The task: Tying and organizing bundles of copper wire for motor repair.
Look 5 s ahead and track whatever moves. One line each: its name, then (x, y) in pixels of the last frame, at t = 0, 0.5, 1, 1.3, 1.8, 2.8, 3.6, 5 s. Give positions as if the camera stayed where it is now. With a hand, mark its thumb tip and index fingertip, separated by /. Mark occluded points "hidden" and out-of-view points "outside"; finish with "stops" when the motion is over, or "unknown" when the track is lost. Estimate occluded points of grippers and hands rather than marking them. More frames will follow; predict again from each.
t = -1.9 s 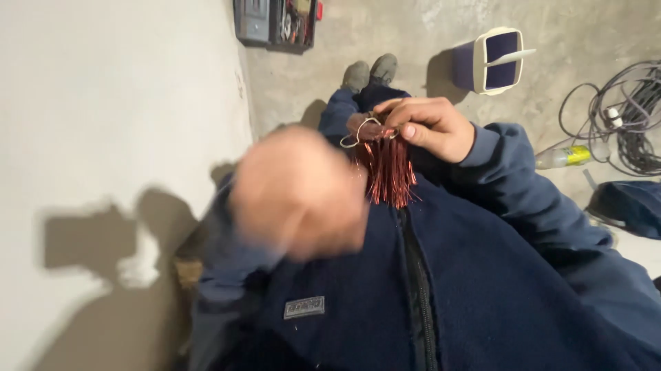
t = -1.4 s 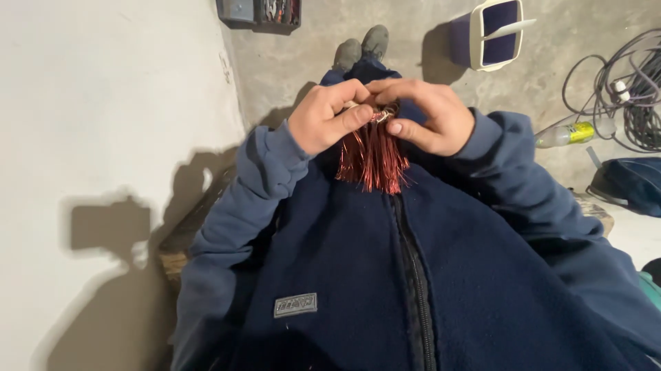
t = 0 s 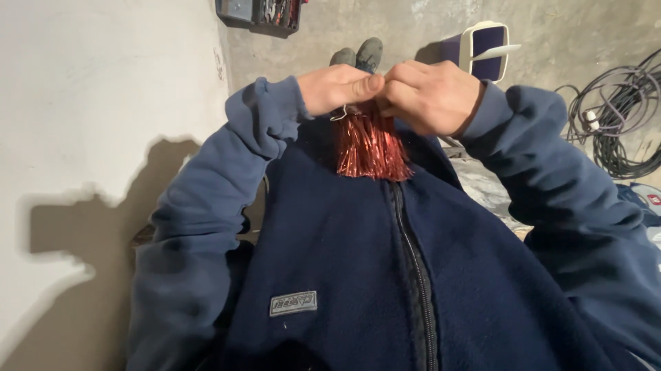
copper wire bundle: (370, 142) (374, 146) (375, 142) (378, 148) (377, 146) (351, 143) (362, 146) (349, 138)
left hand: (377, 82)/(363, 108) (389, 104)/(377, 111) (372, 104)/(379, 85) (373, 108)/(380, 87) (372, 94)/(383, 74) (340, 125)/(356, 72) (346, 160)/(362, 79) (344, 173)/(371, 81)
right hand: (393, 112)/(392, 95) (412, 128)/(398, 118) (391, 122)/(383, 102) (393, 134)/(388, 118) (391, 127)/(391, 113) (362, 161)/(356, 88) (376, 144)/(355, 98) (372, 128)/(387, 121)

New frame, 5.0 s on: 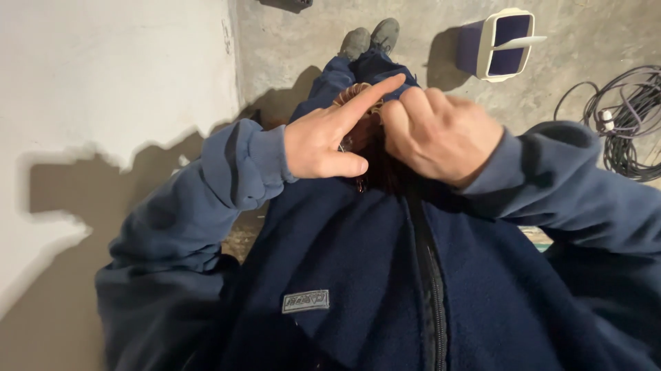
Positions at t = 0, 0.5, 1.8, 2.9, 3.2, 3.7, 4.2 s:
copper wire bundle: (366, 134) (372, 135) (394, 138) (392, 137) (395, 137) (399, 142) (392, 120)
left hand: (359, 169)/(394, 75) (357, 163)/(401, 81) (398, 149)/(418, 97) (399, 165)/(391, 134) (392, 164)/(386, 136) (364, 142)/(375, 113) (369, 113)/(376, 83)
right hand: (391, 124)/(408, 119) (392, 141)/(395, 138) (434, 217)/(455, 214) (415, 180)/(413, 156) (419, 157)/(426, 131) (419, 120)/(388, 87) (410, 73)/(381, 69)

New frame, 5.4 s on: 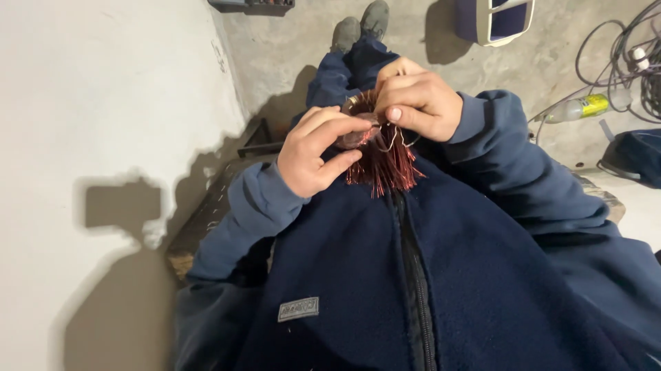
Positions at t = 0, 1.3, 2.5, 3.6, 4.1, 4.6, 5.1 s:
copper wire bundle: (379, 144) (452, 99) (432, 255) (358, 339) (351, 345) (330, 296) (330, 295)
copper wire bundle with white string: hidden hidden (393, 250) (356, 315) (345, 355) stops
left hand: (356, 155)/(362, 125) (461, 82)/(465, 73) (437, 261)/(449, 258) (395, 356)/(393, 346) (389, 355)/(392, 359) (365, 318)/(365, 319) (355, 307)/(350, 308)
right hand: (388, 114)/(381, 117) (478, 80)/(459, 94) (387, 255)/(373, 237) (355, 322)/(354, 310) (323, 329)/(333, 321) (341, 301)/(347, 291) (337, 309)/(335, 301)

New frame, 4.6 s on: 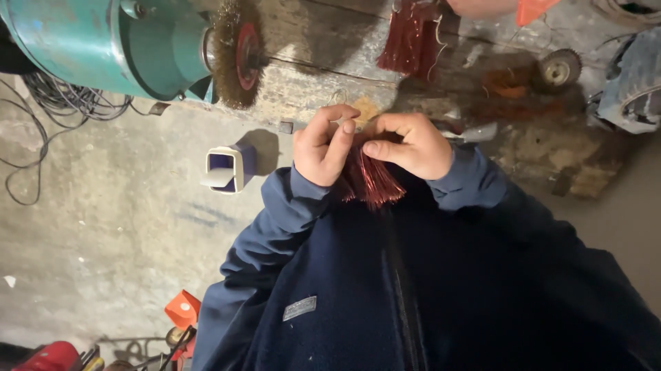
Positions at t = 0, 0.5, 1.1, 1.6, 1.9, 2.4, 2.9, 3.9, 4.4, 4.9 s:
copper wire bundle: (369, 173) (365, 184) (352, 183) (368, 197) (362, 199) (332, 188) (334, 185) (353, 194) (338, 212) (346, 213)
left hand: (350, 123)/(352, 112) (354, 139)/(363, 131) (344, 139)/(348, 120) (361, 165)/(373, 136) (353, 175)/(362, 134) (331, 161)/(343, 128) (327, 148)/(335, 132) (340, 186)/(343, 170) (308, 203)/(315, 177) (298, 267)/(328, 195)
right hand: (367, 148)/(361, 141) (369, 159)/(373, 151) (366, 160)/(359, 152) (375, 172)/(375, 163) (367, 173)/(367, 164) (366, 166)/(362, 176) (370, 153)/(382, 137) (387, 177)/(393, 200) (378, 251)/(378, 199) (400, 201)/(408, 195)

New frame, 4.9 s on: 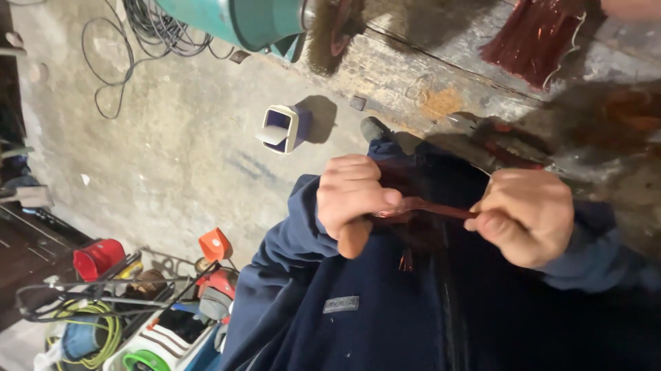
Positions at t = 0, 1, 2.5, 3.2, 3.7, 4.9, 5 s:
copper wire bundle: (408, 218) (408, 179) (397, 179) (395, 194) (406, 194) (382, 168) (384, 173)
left hand: (347, 260)/(394, 196) (372, 146)/(380, 116) (379, 150)/(370, 124) (390, 184)/(388, 173) (398, 179)/(394, 162) (372, 155)/(368, 143) (374, 165)/(369, 152)
right hand: (471, 222)/(480, 216) (460, 162)/(480, 143) (430, 161)/(432, 138) (445, 201)/(438, 241) (437, 226)/(474, 197) (423, 157)/(442, 174) (422, 164)/(449, 190)

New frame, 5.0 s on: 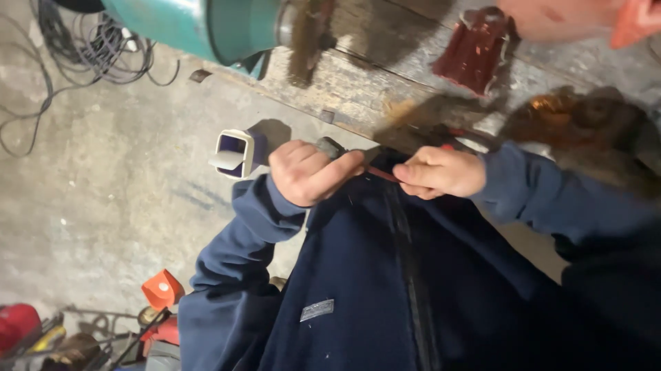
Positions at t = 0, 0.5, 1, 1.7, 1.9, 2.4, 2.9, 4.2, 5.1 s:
copper wire bundle: (368, 175) (365, 172) (374, 184) (380, 185) (386, 190) (388, 194) (393, 199) (393, 187) (390, 179)
left hand: (360, 166)/(358, 152) (338, 143)/(336, 131) (355, 148)/(358, 131) (364, 150)/(374, 135) (373, 159)/(385, 141) (372, 161)/(386, 144) (377, 166)/(389, 147) (390, 164)/(394, 150) (376, 150)/(380, 143)
right hand: (400, 164)/(425, 186) (425, 142)/(374, 126) (361, 174)/(355, 155) (375, 171)/(358, 158) (385, 177)/(383, 175) (387, 170)/(389, 177) (386, 185)/(374, 178) (419, 165)/(428, 156) (410, 179)/(431, 147)

